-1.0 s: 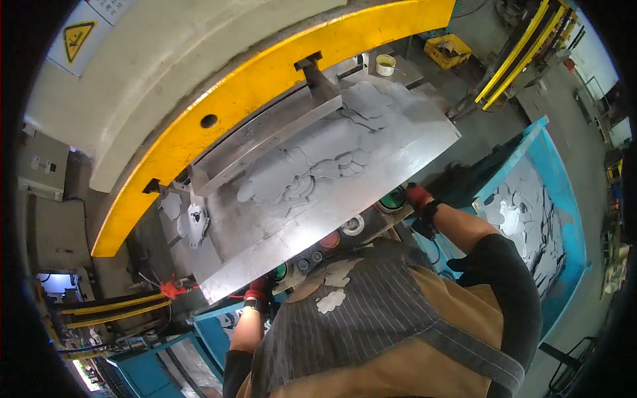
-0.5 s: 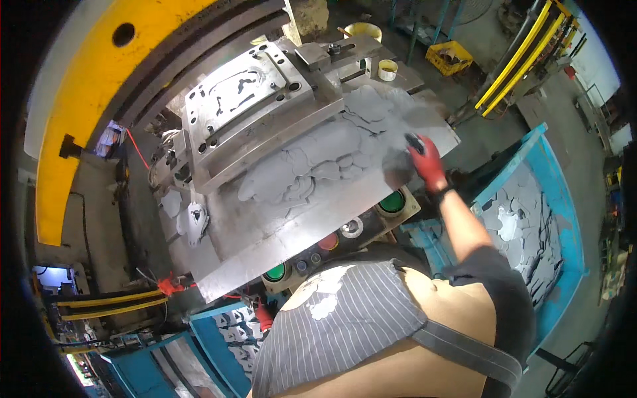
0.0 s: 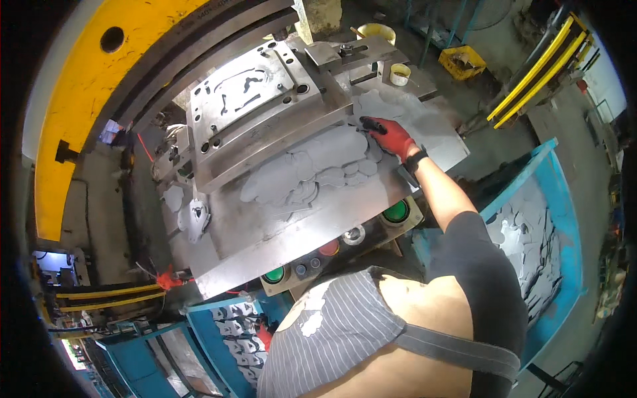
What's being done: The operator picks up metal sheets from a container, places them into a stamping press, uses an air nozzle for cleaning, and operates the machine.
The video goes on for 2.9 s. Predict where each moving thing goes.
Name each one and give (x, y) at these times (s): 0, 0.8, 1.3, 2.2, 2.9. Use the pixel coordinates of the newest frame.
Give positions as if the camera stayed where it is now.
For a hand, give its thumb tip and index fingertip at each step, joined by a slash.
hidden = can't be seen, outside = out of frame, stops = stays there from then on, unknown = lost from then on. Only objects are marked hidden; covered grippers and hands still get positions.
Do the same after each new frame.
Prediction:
flat gray metal blank: (378, 111) (436, 151) (419, 153) (371, 166) (331, 178)
shiny stamped metal part: hidden (179, 251) (228, 118) (189, 228) (193, 235)
left hand: (258, 317)/(257, 315) (221, 261)/(210, 252) (233, 143)/(241, 139) (202, 252)/(208, 247) (192, 243)/(201, 235)
right hand: (371, 131)/(368, 115) (438, 172)/(450, 180) (431, 177)/(430, 170) (401, 184)/(398, 164) (368, 184)/(359, 167)

